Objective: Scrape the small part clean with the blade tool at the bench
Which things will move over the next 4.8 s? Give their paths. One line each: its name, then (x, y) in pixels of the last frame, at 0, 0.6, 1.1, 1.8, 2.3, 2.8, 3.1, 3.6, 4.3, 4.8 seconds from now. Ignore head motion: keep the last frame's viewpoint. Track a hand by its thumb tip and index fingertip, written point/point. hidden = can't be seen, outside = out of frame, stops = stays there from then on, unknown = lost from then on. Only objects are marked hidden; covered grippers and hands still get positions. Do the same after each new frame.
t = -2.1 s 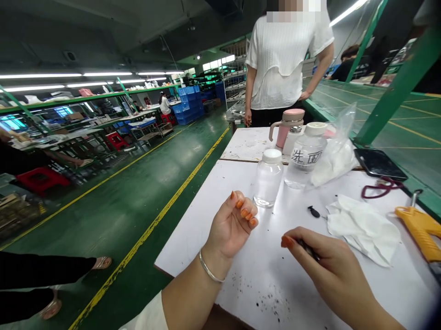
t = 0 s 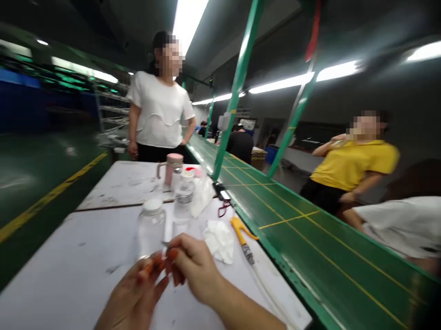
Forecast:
black and silver utility knife: (167, 246) (161, 281) (157, 291) (158, 293) (156, 295) (157, 294) (156, 296) stops
left hand: (148, 268)/(152, 264) (142, 285)/(155, 298) (146, 286)/(155, 292) (146, 287)/(155, 295) (145, 290)/(154, 298) (142, 294)/(152, 300) (143, 293)/(153, 301) (142, 295)/(152, 298) (142, 297)/(150, 302) (142, 297)/(150, 303)
right hand: (168, 249)/(168, 255) (164, 283)/(154, 304) (161, 289)/(158, 320) (163, 291)/(164, 324) (161, 295)/(163, 328) (162, 295)/(161, 328) (161, 296)/(162, 328) (161, 297)/(158, 329) (161, 299)/(154, 327) (161, 299)/(154, 329)

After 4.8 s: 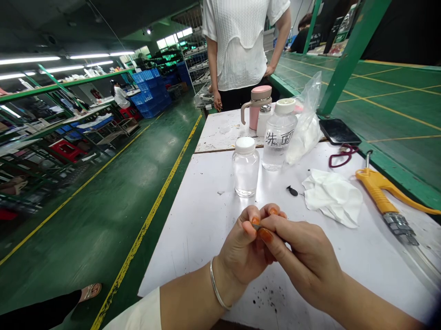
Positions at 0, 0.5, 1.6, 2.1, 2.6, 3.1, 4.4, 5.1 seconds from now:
right hand: (266, 232)/(262, 251) (266, 232)/(259, 247) (267, 234)/(258, 246) (268, 233)/(259, 246) (265, 233)/(260, 248) (265, 234)/(266, 253) (263, 233)/(264, 252) (268, 224)/(256, 234)

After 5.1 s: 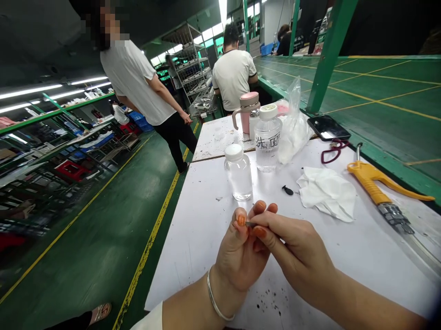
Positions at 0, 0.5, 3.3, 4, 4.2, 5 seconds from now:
black and silver utility knife: (252, 225) (252, 226) (251, 216) (287, 276) (291, 283) (293, 289)
left hand: (241, 222)/(244, 225) (242, 222)/(242, 223) (217, 204)/(224, 221) (236, 212)/(243, 227) (238, 213)/(244, 227) (242, 217)/(248, 229)
right hand: (257, 227)/(245, 237) (255, 227)/(247, 241) (251, 219)/(248, 228) (261, 230)/(256, 244) (259, 232)/(257, 252) (257, 233)/(257, 257)

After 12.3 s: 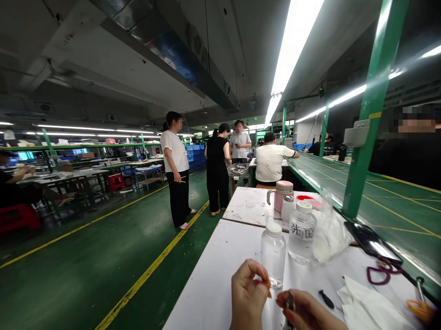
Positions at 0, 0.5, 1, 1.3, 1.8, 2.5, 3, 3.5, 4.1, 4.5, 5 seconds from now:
black and silver utility knife: hidden hidden (289, 318) (289, 316) (289, 318) (300, 305) (303, 305) (303, 306) (303, 307) (305, 306) (280, 297)
left hand: (268, 281)/(267, 284) (269, 280)/(268, 284) (268, 280)/(267, 282) (265, 278)/(265, 280) (264, 278)/(265, 280) (284, 288)/(279, 288) (303, 307)/(293, 305) (303, 305)/(293, 310) (303, 308)/(294, 312) (306, 307)/(298, 298) (273, 276)/(300, 305)

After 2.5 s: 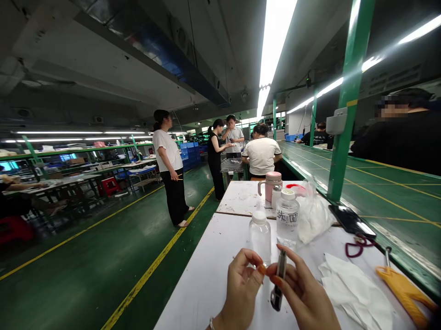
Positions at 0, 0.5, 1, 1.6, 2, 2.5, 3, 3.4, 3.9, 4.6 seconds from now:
black and silver utility knife: (279, 280) (281, 279) (281, 280) (281, 280) (283, 279) (260, 274) (267, 280) (269, 282) stops
left hand: (264, 266)/(261, 267) (280, 280)/(273, 280) (279, 278)/(272, 283) (279, 280)/(273, 285) (281, 279)/(278, 274) (255, 257)/(278, 279) (261, 268)/(285, 293) (262, 273)/(285, 296) stops
right hand: (278, 273)/(278, 247) (279, 275)/(277, 252) (278, 276)/(274, 257) (277, 277)/(275, 258) (277, 277)/(270, 264) (297, 259)/(291, 259) (303, 262)/(312, 272) (312, 268)/(323, 284) (312, 268)/(323, 283) (310, 265)/(321, 280)

